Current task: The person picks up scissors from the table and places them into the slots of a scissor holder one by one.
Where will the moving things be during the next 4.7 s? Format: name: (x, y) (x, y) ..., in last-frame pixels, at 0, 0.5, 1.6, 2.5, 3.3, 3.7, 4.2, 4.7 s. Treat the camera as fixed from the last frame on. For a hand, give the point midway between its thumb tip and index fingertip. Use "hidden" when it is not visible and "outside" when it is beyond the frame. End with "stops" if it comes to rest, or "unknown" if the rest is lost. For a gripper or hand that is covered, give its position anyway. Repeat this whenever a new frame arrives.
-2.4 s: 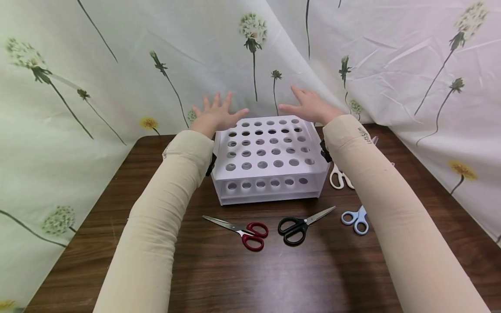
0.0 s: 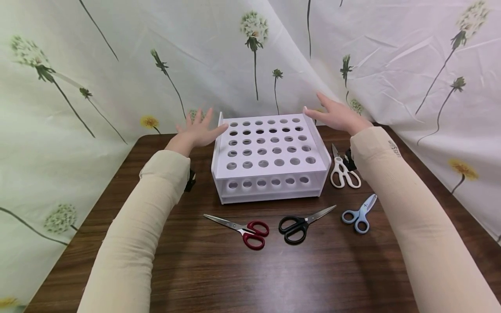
left hand: (209, 115) (210, 118) (212, 127) unknown
right hand: (301, 100) (306, 104) (314, 112) (327, 118) (330, 135) (332, 144) (335, 152) (337, 156)

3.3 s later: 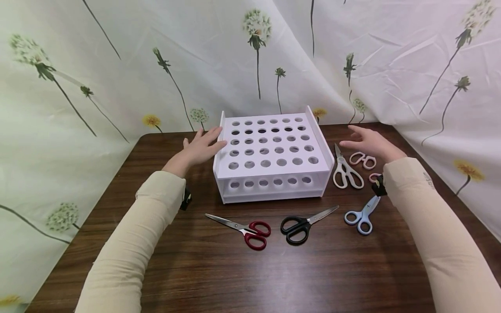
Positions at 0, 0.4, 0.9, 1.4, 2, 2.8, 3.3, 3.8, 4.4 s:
small pink scissors: (377, 178) (377, 178) (377, 178) (377, 178) (377, 178) (377, 178) (377, 178) (397, 165) (393, 165)
right hand: (334, 134) (335, 144) (338, 151) (340, 156) (341, 161) (339, 167) (340, 171) stops

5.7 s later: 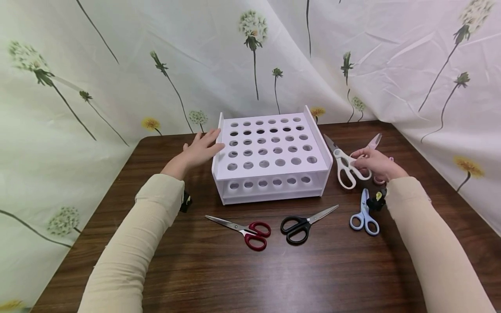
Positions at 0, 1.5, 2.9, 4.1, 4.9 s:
white scissors: (344, 161) (355, 133) (344, 109) (342, 109) (335, 107)
right hand: (340, 161) (361, 130) (356, 105) (352, 98) (344, 84)

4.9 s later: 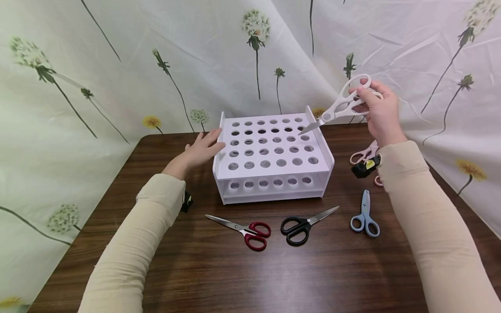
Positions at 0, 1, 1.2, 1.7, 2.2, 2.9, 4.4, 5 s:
white scissors: (337, 108) (329, 108) (327, 109) (320, 115) (314, 119) (309, 123) stops
right hand: (347, 85) (329, 84) (327, 87) (317, 90) (312, 97) (304, 101) (316, 99) (329, 101)

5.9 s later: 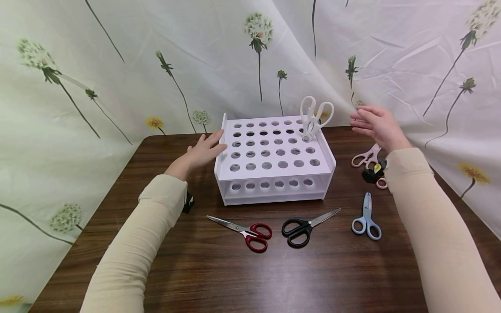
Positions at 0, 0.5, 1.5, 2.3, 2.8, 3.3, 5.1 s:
right hand: (347, 110) (353, 116) (365, 132) (366, 143) (365, 149) (365, 153) unknown

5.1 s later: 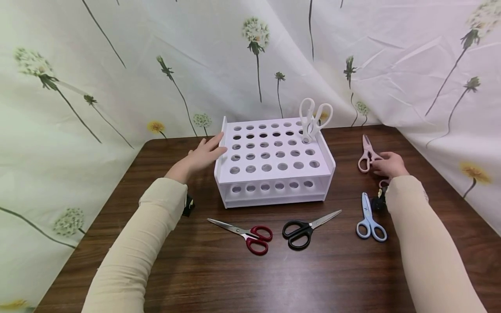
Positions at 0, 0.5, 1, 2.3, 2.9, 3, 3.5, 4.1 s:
large pale pink scissors: hidden (369, 150) (376, 146) (382, 127) (378, 111) (377, 108) (371, 98) (363, 90)

